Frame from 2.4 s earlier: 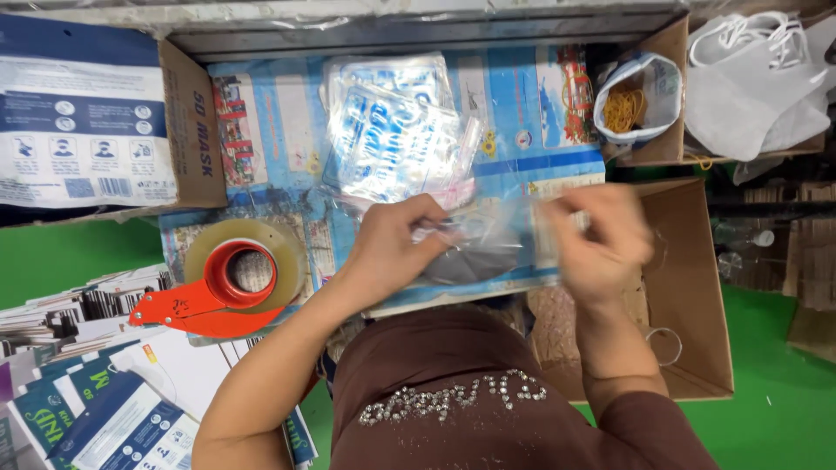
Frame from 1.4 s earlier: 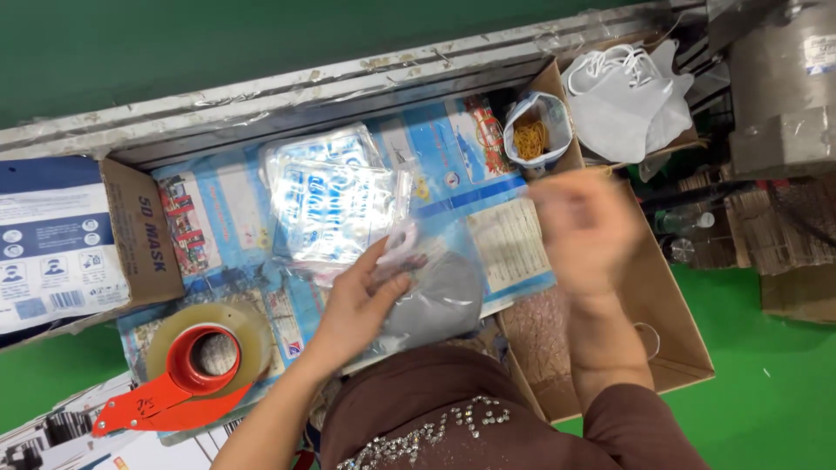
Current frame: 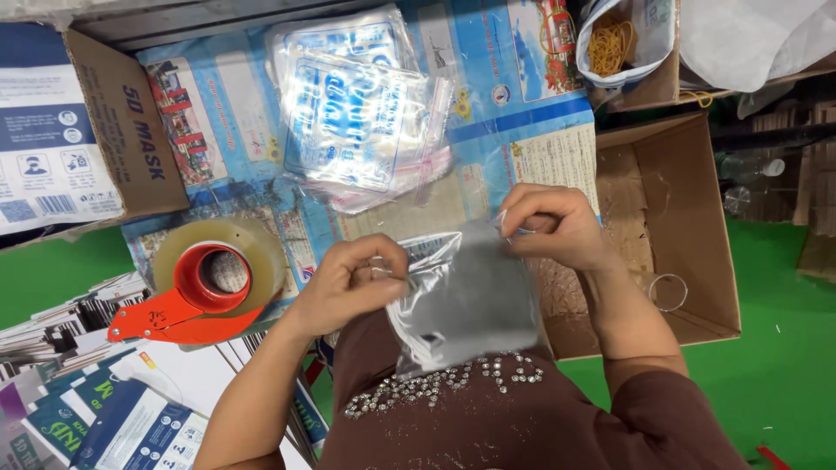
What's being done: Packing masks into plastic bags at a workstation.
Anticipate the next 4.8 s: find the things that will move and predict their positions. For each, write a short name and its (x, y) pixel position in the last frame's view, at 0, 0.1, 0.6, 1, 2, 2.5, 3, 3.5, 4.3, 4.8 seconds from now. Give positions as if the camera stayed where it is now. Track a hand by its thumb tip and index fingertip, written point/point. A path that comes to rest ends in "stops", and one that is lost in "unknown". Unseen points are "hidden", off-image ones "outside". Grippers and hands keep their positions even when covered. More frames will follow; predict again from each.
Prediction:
clear bag of gray masks: (464, 295) (456, 274) outside outside outside hidden hidden hidden hidden hidden
stack of gray masks: hidden hidden hidden outside (359, 200) (423, 248) (415, 245) (446, 259) (452, 292) (460, 131)
left hand: (394, 284)/(402, 279) (403, 281)/(398, 273) (152, 100)/(106, 92) (273, 131)/(273, 112) (352, 218)/(341, 180) (381, 289)/(394, 222) (429, 279)/(399, 210) (425, 282)/(425, 235) (444, 292)/(456, 266) (392, 131)/(388, 126)
right hand: (522, 241)/(509, 233) (506, 235)/(509, 221) (514, 107)/(517, 81) outside (419, 238)/(399, 162) (460, 270)/(455, 215) (439, 264)/(430, 211) (465, 288)/(464, 239) (453, 270)/(433, 220) (445, 164)/(449, 136)

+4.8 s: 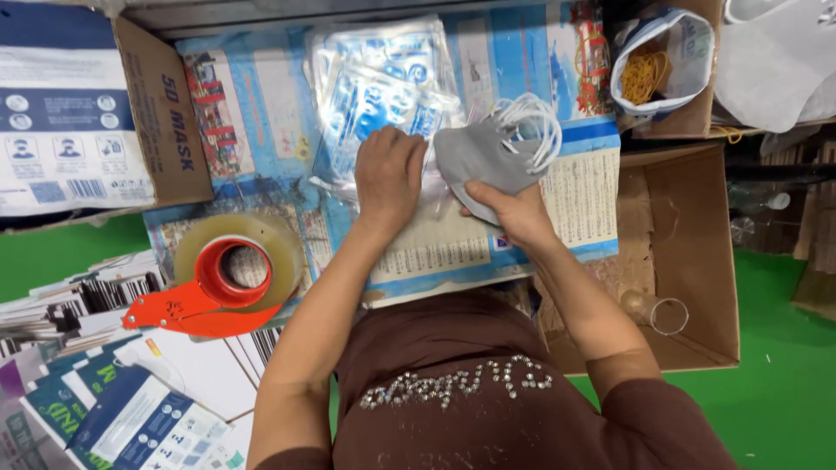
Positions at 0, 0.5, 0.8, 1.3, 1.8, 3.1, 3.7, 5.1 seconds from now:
stack of gray masks: (490, 157) (505, 188) (510, 250) (454, 270) (457, 247) (458, 289) (497, 301) outside
clear plastic bag: (385, 144) (399, 198) (445, 262) (455, 281) (461, 232) (454, 265) (484, 278) outside
left hand: (425, 150)/(421, 146) (452, 227)/(449, 213) (456, 275)/(452, 247) (463, 292)/(459, 254) (462, 249)/(419, 250) (437, 258)/(433, 202) (464, 257)/(480, 231) (203, 144)/(188, 112)
right hand: (472, 186)/(477, 158) (477, 217)/(477, 195) (470, 272)/(466, 237) (478, 283)/(453, 254) (511, 213)/(528, 173) (680, 187)/(678, 189) (557, 265)/(546, 224) outside

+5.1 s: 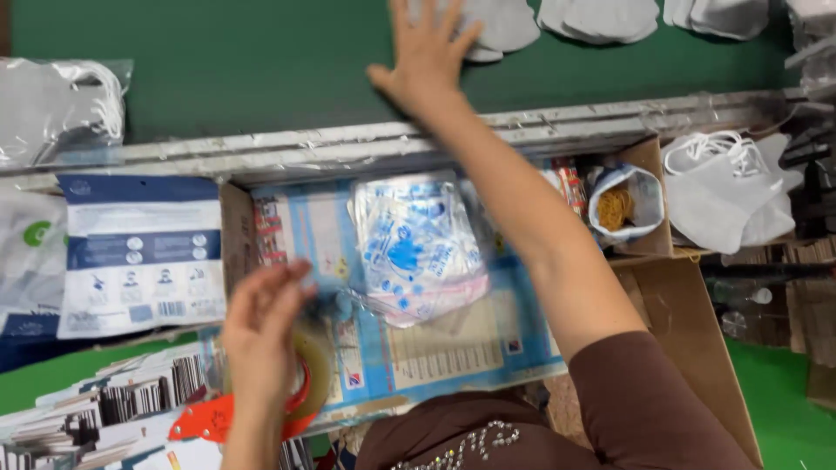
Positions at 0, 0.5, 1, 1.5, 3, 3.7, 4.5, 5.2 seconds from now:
stack of gray masks: (490, 26) (376, 49) (456, 365) (493, 366) (485, 414) (499, 261) (490, 261) (507, 280)
clear plastic bag: hidden hidden hidden hidden hidden (407, 253) (380, 253) (442, 343)
left hand: (290, 295)/(280, 271) (340, 305)/(303, 258) (446, 384)/(439, 354) (459, 437)/(461, 366) (479, 399)/(495, 371) (438, 270)/(434, 270) (417, 273)/(414, 271) (449, 320)/(449, 309)
right hand: (379, 73)/outside (425, 92)/(402, 57) (485, 400)/(480, 329) (502, 398)/(501, 354) (489, 384)/(481, 341) (485, 298)/(491, 269) (486, 286)/(482, 265) (492, 313)/(487, 277)

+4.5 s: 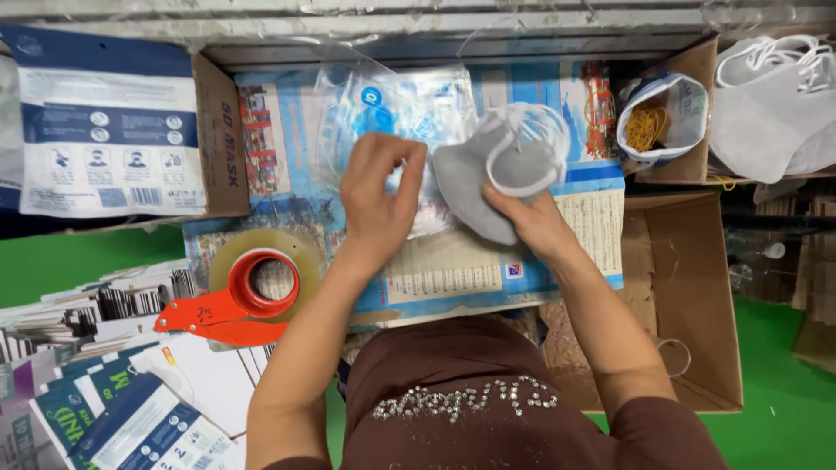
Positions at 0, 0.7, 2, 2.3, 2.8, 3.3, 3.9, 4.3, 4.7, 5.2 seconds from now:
stack of gray masks: (496, 170) (515, 191) (479, 243) (473, 281) (474, 285) (492, 281) (505, 332) (498, 327) (463, 282) outside
clear plastic bag: (372, 120) (432, 228) (482, 228) (472, 266) (471, 275) (489, 269) (503, 326) (497, 324) (463, 276) outside
left hand: (413, 151)/(410, 147) (443, 203)/(444, 191) (461, 241)/(446, 239) (471, 264)/(470, 214) (467, 275)/(458, 198) (458, 258)/(478, 243) (450, 289)/(471, 273) (409, 299)/(431, 301) (389, 271)/(380, 261) (220, 123)/(200, 89)
right hand: (488, 191)/(488, 171) (491, 217)/(492, 181) (599, 212)/(613, 207) (498, 233)/(503, 221) (478, 211)/(473, 189) (653, 323)/(655, 335) (536, 289)/(531, 276) (563, 281)/(546, 288) (526, 224)/(526, 209) outside

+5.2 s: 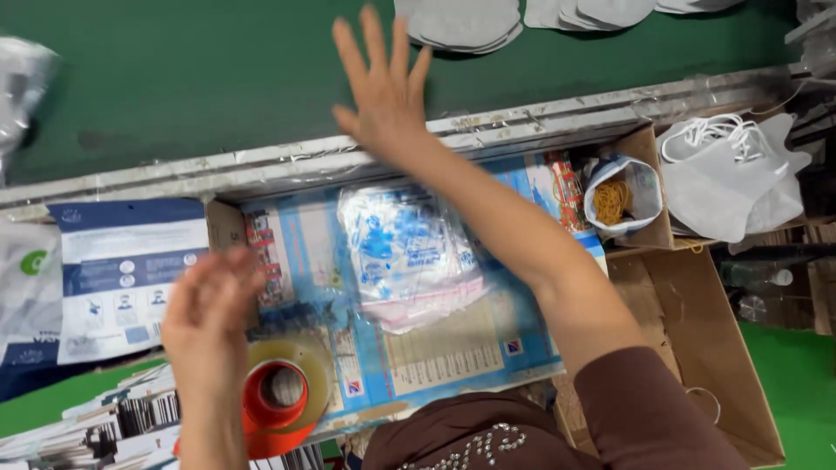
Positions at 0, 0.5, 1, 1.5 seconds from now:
stack of gray masks: (460, 23) outside (415, 346) (475, 401)
left hand: (229, 285)/(209, 258) (284, 326)/(277, 307) (401, 357)/(406, 334) (400, 408)/(434, 359)
right hand: (344, 110)/(347, 21) (408, 6)/outside (476, 362)/(459, 309) (526, 427)/(499, 389)

